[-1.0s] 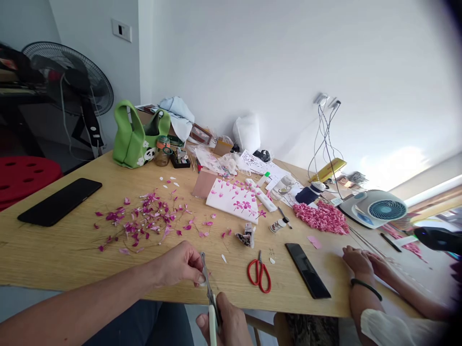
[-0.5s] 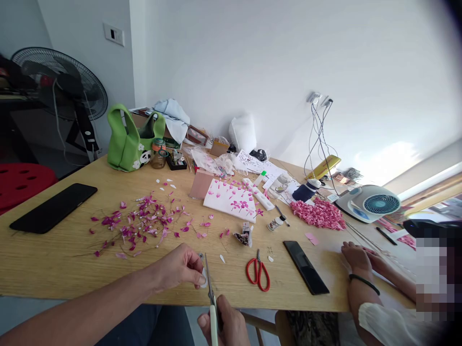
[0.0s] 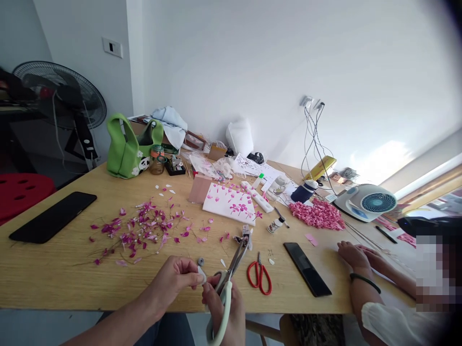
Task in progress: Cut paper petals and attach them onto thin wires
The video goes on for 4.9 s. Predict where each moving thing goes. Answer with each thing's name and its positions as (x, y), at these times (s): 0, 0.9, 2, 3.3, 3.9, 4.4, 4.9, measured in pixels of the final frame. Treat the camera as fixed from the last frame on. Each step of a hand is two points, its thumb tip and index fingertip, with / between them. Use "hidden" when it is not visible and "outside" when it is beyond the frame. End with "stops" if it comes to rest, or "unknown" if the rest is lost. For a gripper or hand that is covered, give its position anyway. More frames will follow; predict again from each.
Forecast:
white-handled scissors: (227, 279) (221, 272) (220, 272) (216, 275) (219, 273) (221, 281) (208, 291)
white paper petal: (203, 276) (199, 277) hidden hidden (190, 278) (191, 273) (181, 272)
magenta paper petal: hidden hidden (195, 290) (191, 294) (194, 281) (195, 277) (185, 281)
left hand: (206, 277)/(202, 285) (201, 263)/(199, 280) (184, 291)/(199, 294) (190, 292)/(183, 299) (189, 276)/(189, 280) (198, 275)/(197, 281) (186, 275)/(181, 280)
right hand: (206, 283)/(208, 286) (204, 278)/(209, 280) (201, 281)/(206, 280) (194, 285)/(202, 286) (199, 275)/(204, 276) (199, 276)/(201, 278) (197, 307)/(210, 305)

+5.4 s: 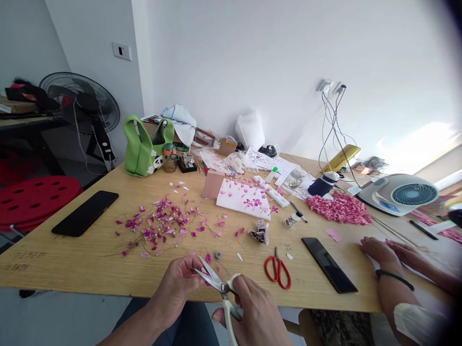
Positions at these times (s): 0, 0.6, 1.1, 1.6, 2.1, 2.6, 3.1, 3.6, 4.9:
white-handled scissors: (224, 289) (225, 292) (225, 293) (226, 294) (227, 295) (253, 274) (258, 265) stops
white paper petal: hidden hidden hidden hidden hidden (202, 268) (199, 260) (202, 266) (186, 295)
magenta paper petal: (205, 277) (208, 281) (208, 283) (209, 283) (210, 286) (206, 276) (203, 266) (208, 268) (191, 297)
left hand: (208, 278)/(205, 276) (209, 282)/(208, 280) (211, 281)/(208, 279) (212, 281)/(210, 279) (212, 284)/(211, 282) (206, 272)/(203, 275) (203, 263)/(201, 265) (206, 268)/(205, 273) (179, 296)/(184, 298)
right hand: (216, 310)/(235, 304) (214, 315)/(236, 306) (217, 315)/(237, 310) (217, 315)/(239, 308) (220, 313)/(240, 311) (251, 287)/(261, 296) (260, 275)/(264, 283) (214, 267)/(212, 276) (188, 289)/(198, 302)

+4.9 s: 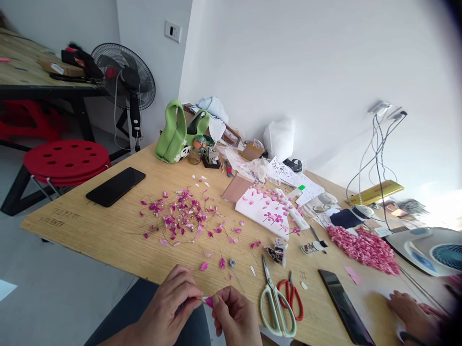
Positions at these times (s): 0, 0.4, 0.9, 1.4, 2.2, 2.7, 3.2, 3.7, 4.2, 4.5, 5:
white paper petal: (204, 299) (189, 305) (187, 301) (229, 298) hidden hidden (267, 303) hidden hidden hidden hidden
magenta paper petal: (209, 302) (197, 306) (196, 299) (202, 268) stops
magenta paper petal: (222, 262) (222, 262) (222, 262) (222, 262) (222, 262) (231, 254) (239, 279) (230, 307) (242, 289) (259, 269) (242, 280)
pink petal on thin wire: (256, 244) (256, 244) (256, 244) (256, 244) (256, 244) (256, 244) (256, 244) (256, 244) (256, 244) (258, 243) (248, 235)
left hand: (198, 297)/(203, 302) (185, 298)/(182, 312) (185, 294)/(178, 310) (190, 270)/(193, 278) (215, 267)/(220, 269) (236, 252)/(238, 257) (252, 269)/(248, 264) (244, 290)/(245, 278) (248, 285)/(246, 282) (265, 245)/(266, 246) (269, 234)/(262, 234)
right hand: (209, 293)/(214, 308) (197, 296)/(202, 311) (200, 294)/(197, 306) (237, 293)/(232, 308) unknown

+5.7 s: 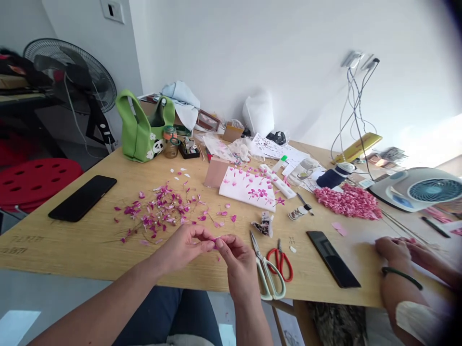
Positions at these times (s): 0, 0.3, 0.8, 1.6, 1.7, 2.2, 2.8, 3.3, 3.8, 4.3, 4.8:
white paper petal: hidden hidden (213, 239) hidden hidden hidden (208, 260) (203, 265) (206, 258) stops
magenta paper petal: (214, 246) (206, 240) (209, 244) (206, 253) (206, 251) (208, 254) hidden hidden (205, 266) hidden hidden
pink petal on thin wire: (215, 240) (205, 240) (204, 244) (205, 251) (205, 250) (206, 253) hidden hidden hidden (206, 254) (208, 253)
left hand: (218, 242)/(216, 247) (208, 239)/(205, 243) (201, 241)/(198, 248) (202, 249)/(200, 255) (203, 250)/(201, 251) (201, 251)/(204, 257) (202, 266)/(208, 256) (206, 265)/(204, 274) (205, 266)/(201, 270) (204, 260)/(203, 265) (206, 257)/(202, 268)
right hand: (219, 240)/(217, 243) (212, 238)/(211, 241) (221, 240)/(220, 239) (212, 249)/(206, 251) (209, 251)/(208, 253) (216, 253)/(213, 249) (212, 256)/(214, 261) (211, 265)/(206, 266) (212, 257)/(213, 257) (211, 260)/(212, 263) (211, 254)/(211, 258)

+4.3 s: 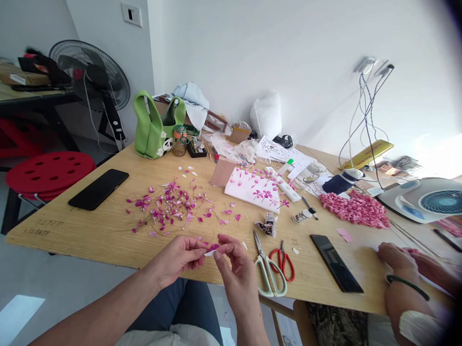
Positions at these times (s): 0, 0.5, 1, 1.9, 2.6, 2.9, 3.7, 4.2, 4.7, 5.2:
left hand: (212, 251)/(210, 257) (213, 249)/(209, 259) (217, 251)/(208, 260) (210, 239)/(212, 254) (214, 251)/(209, 260) (206, 252)/(213, 255) (200, 248)/(208, 262) (210, 259)/(205, 266) (207, 259)/(202, 269) (213, 252)/(211, 260)
right hand: (218, 252)/(218, 255) (218, 247)/(218, 251) (217, 247)/(220, 250) (219, 248)/(225, 244) (218, 250)/(221, 242) (233, 249)/(219, 262) (216, 253)/(214, 264) (212, 255)/(210, 266) (212, 256)/(212, 263) (211, 251)/(213, 260)

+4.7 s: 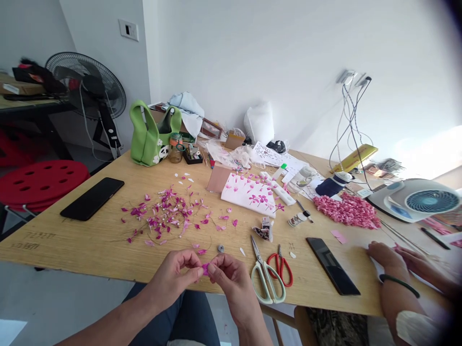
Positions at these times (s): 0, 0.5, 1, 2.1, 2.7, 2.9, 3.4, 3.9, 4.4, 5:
white paper petal: hidden hidden hidden (198, 260) (194, 255) (194, 254) (194, 252) (194, 254) (195, 250) outside
magenta paper petal: (205, 269) (207, 264) (203, 265) hidden (196, 265) (196, 263) (198, 253) (198, 252) (199, 252) (203, 338)
left hand: (204, 267)/(199, 276) (210, 258)/(208, 267) (204, 258)/(202, 269) (194, 248)/(192, 264) (198, 251)/(192, 264) (198, 249)/(191, 261) (196, 251)/(193, 264) (191, 246)/(193, 259) (199, 252)/(194, 264) (190, 320)/(200, 328)
right hand: (209, 263)/(209, 270) (208, 258)/(210, 267) (205, 261)/(207, 265) (205, 273)/(196, 270) (208, 269)/(200, 265) (214, 263)/(209, 265) (199, 256)/(197, 270) (199, 256)/(196, 268) (200, 261)/(196, 270) (205, 317)/(199, 311)

